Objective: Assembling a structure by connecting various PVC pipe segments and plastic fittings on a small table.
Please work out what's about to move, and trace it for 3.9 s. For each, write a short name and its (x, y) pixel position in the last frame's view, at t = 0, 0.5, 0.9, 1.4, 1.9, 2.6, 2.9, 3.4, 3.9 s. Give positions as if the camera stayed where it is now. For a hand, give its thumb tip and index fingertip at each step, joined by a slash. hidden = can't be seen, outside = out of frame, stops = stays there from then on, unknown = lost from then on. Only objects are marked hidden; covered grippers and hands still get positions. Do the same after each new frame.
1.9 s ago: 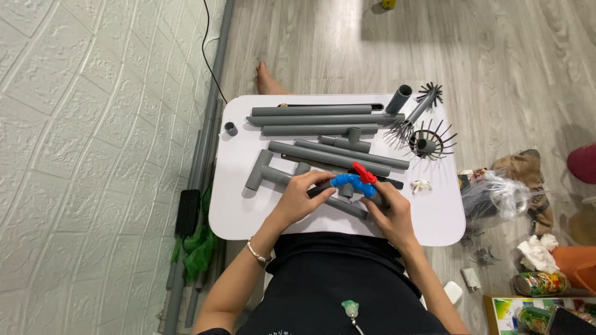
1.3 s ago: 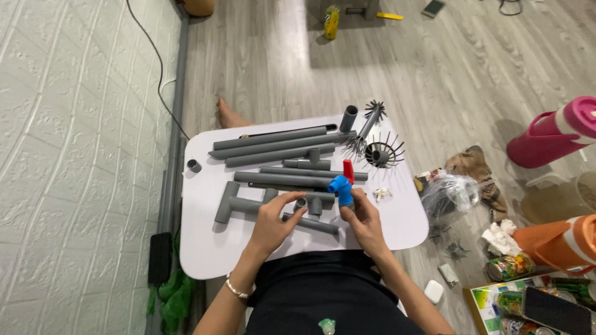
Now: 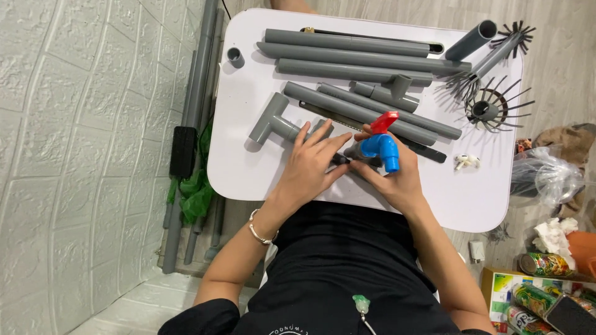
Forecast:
blue tap with red handle and gray socket: (376, 147) (415, 142) (434, 155) (439, 128) (439, 133) (366, 157) (451, 135) (468, 93) (474, 85)
short gray PVC pipe: (341, 159) (352, 154) (309, 139) (346, 177) (335, 177) (311, 167) (312, 168) (324, 177) (320, 174)
left hand: (349, 166)/(351, 134) (358, 160)/(355, 144) (321, 145)/(324, 128) (364, 182)/(366, 166) (353, 179)/(346, 173) (325, 164)/(326, 163) (324, 164)/(325, 161) (342, 175)/(338, 173) (330, 176)/(334, 176)
right hand: (350, 162)/(361, 131) (379, 154)/(391, 125) (414, 173)/(414, 152) (454, 131)/(416, 121) (434, 142)/(401, 126) (350, 168)/(352, 151) (414, 136)/(416, 126) (440, 99)/(454, 98) (434, 134)/(439, 139)

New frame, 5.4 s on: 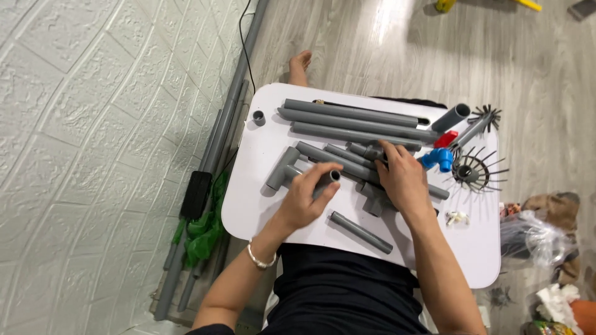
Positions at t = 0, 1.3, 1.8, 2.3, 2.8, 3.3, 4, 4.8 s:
short gray PVC pipe: (328, 181) (333, 172) (338, 172) (336, 174) (337, 172) (334, 173) (325, 179) (334, 183)
gray PVC tee with pipe stub: (372, 152) (373, 180) (374, 178) (369, 179) (370, 178) (369, 178) (363, 184) (349, 193)
left hand: (335, 182)/(340, 169) (342, 180)/(345, 166) (342, 179)/(347, 165) (339, 179)/(343, 165) (342, 181)/(342, 167) (340, 182)/(338, 170) (342, 182)/(334, 177) (352, 211)/(334, 192)
right hand: (379, 162)/(380, 142) (376, 166)/(372, 158) (378, 167)/(374, 159) (376, 170)/(371, 162) (373, 167)/(372, 159) (371, 168)/(369, 160) (369, 172)/(368, 166) (360, 175)/(352, 167)

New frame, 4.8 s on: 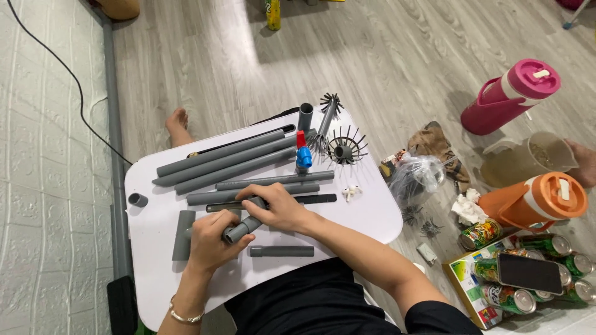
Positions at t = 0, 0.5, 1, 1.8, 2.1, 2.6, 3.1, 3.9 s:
short gray PVC pipe: (231, 220) (211, 216) (223, 227) (168, 204) (201, 205) (204, 209) (208, 210) (204, 223)
gray PVC tee with pipe stub: (248, 221) (247, 206) (244, 212) (256, 213) (254, 216) (251, 223) (247, 224) (244, 225)
left hand: (257, 236)/(238, 227) (229, 215)/(224, 232) (244, 217)/(241, 207) (175, 190)/(177, 189) (216, 199)/(207, 193) (220, 204)/(209, 197) (224, 209)/(213, 202) (225, 211)/(215, 204)
right hand: (246, 202)/(237, 198) (243, 207)/(236, 192) (245, 230)/(250, 217) (249, 227)/(237, 210) (249, 234)/(229, 205) (248, 248)/(232, 207) (244, 251)/(231, 210) (243, 252)/(231, 214)

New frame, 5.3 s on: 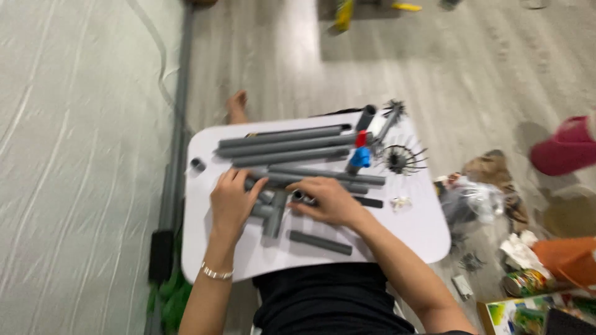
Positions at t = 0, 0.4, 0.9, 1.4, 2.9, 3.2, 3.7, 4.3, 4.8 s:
short gray PVC pipe: (260, 192) (258, 193) (256, 195) (259, 199) (256, 215) (266, 227) (279, 237) (295, 246) (302, 253)
H-shaped gray PVC assembly: (259, 211) (259, 211) (259, 211) (257, 231) (263, 244) (273, 251) (286, 257) (307, 266) (311, 266)
left hand: (264, 179)/(251, 182) (257, 182)/(252, 180) (250, 200)/(253, 186) (253, 208)/(254, 192) (249, 225)/(248, 206) (258, 233)/(257, 217) (269, 243)/(268, 228) (284, 266)/(291, 242) (301, 267)/(302, 241)
right hand: (291, 209)/(287, 192) (295, 206)/(291, 192) (293, 206)/(293, 195) (293, 205)/(299, 200) (303, 210)/(307, 176) (327, 228)/(332, 210) (299, 264)/(298, 244) (315, 260)/(307, 234) (315, 255)/(311, 244)

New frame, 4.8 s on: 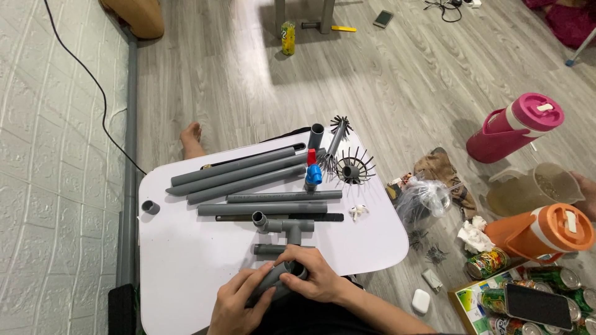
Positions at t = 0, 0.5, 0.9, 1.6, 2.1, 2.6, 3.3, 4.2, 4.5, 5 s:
short gray PVC pipe: (272, 276) (283, 274) (278, 274) (283, 274) (287, 271) (287, 270) (234, 261) (217, 240) (221, 237) (218, 233)
H-shaped gray PVC assembly: (277, 288) (283, 289) (279, 290) (283, 288) (285, 287) (284, 285) (238, 277) (218, 267) (215, 263) (215, 263)
medium gray PVC pipe with flared end: (275, 249) (275, 249) (275, 249) (275, 249) (275, 249) (275, 249) (289, 253) (293, 255) (289, 253) (292, 251)
left hand: (272, 292)/(270, 264) (275, 287)/(280, 263) (281, 285)/(282, 266) (285, 289)/(281, 260) (280, 291)/(272, 264) (283, 286)/(270, 260) (232, 269)/(226, 257) (212, 246)/(202, 243) (219, 246)/(210, 238) (271, 235)/(262, 215)
right hand: (282, 277)/(276, 266) (284, 283)/(279, 259) (282, 284)/(281, 262) (284, 286)/(288, 271) (296, 282)/(299, 266) (298, 275)/(298, 263) (299, 260)/(296, 242) (303, 259)/(302, 249) (305, 245)/(303, 234) (300, 238)/(295, 222)

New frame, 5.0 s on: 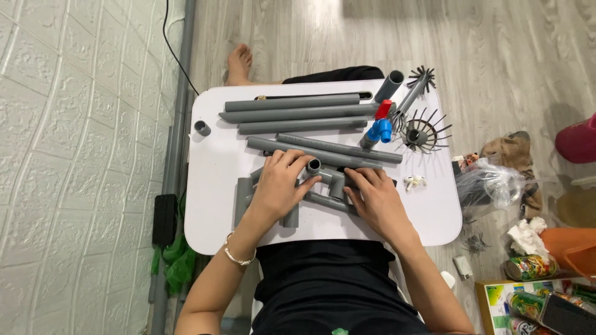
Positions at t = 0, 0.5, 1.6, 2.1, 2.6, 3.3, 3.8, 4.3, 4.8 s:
gray PVC tee with pipe stub: (312, 169) (304, 168) (317, 180) (312, 186) (321, 187) (306, 203) (295, 211) (295, 213) (301, 223)
gray PVC tee fitting: (339, 181) (365, 174) (363, 180) (354, 185) (374, 189) (370, 207) (362, 227) (351, 245) (355, 243)
left hand: (319, 180)/(314, 157) (317, 177)/(312, 159) (319, 188)/(323, 165) (323, 198)/(324, 175) (332, 202)/(330, 175) (318, 220)/(328, 198) (305, 227)/(311, 218) (312, 213)/(301, 227) (311, 206)/(301, 238)
right hand: (347, 188)/(345, 172) (374, 174)/(376, 152) (371, 181)/(372, 159) (357, 190)/(359, 162) (368, 186)/(353, 179) (357, 210)/(343, 212) (336, 250)/(351, 256) (330, 222)/(338, 234) (336, 215)/(352, 220)

